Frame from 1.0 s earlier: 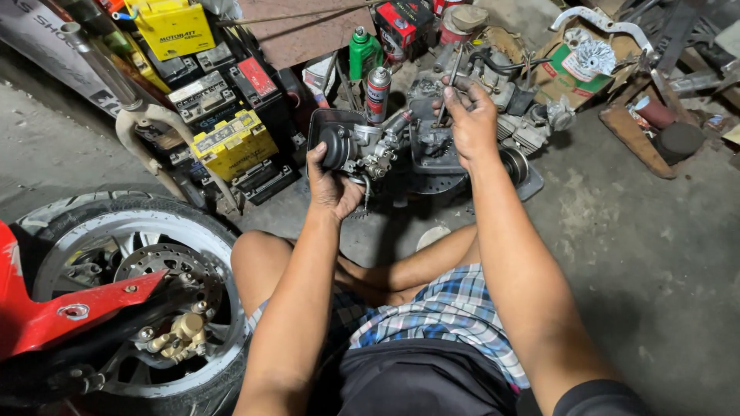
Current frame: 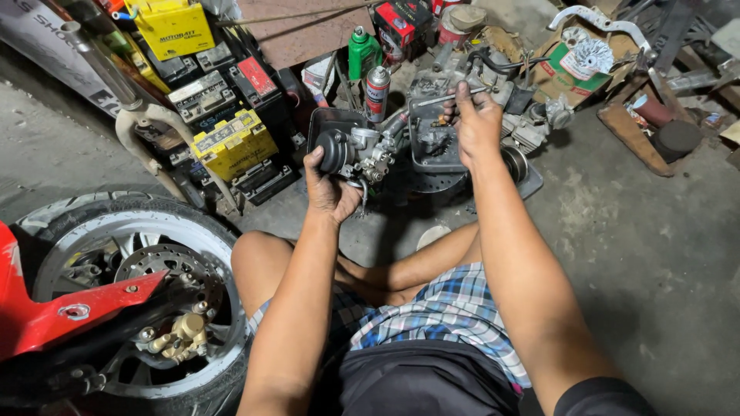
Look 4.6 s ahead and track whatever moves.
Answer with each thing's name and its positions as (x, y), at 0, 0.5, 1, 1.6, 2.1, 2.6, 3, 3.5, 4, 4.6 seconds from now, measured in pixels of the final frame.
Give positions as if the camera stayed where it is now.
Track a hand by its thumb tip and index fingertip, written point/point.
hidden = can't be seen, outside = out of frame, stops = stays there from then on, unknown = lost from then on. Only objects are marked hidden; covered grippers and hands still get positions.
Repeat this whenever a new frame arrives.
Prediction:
metal carburetor with black cap: (354, 155) (359, 159) (364, 159) (363, 149) (375, 147) (353, 110) (346, 104) (337, 99) (339, 101) (339, 109)
screwdriver with steel shaft: (451, 96) (449, 99) (440, 108) (434, 117) (422, 120) (441, 91) (417, 115) stops
left hand: (324, 144)/(353, 138) (331, 147)/(357, 140) (338, 150)/(363, 141) (339, 137)/(367, 136) (355, 139)/(374, 139) (365, 103)/(348, 95) (365, 108)/(323, 86) (363, 107)/(306, 79) (368, 113)/(309, 79) (368, 121)/(306, 87)
right hand: (462, 83)/(456, 92) (466, 79)/(457, 94) (448, 86)/(442, 102) (443, 95)/(432, 111) (425, 102)/(419, 118) (437, 104)/(435, 90) (419, 132)/(417, 107) (422, 132)/(419, 111) (427, 135)/(426, 113) (441, 116)/(447, 111)

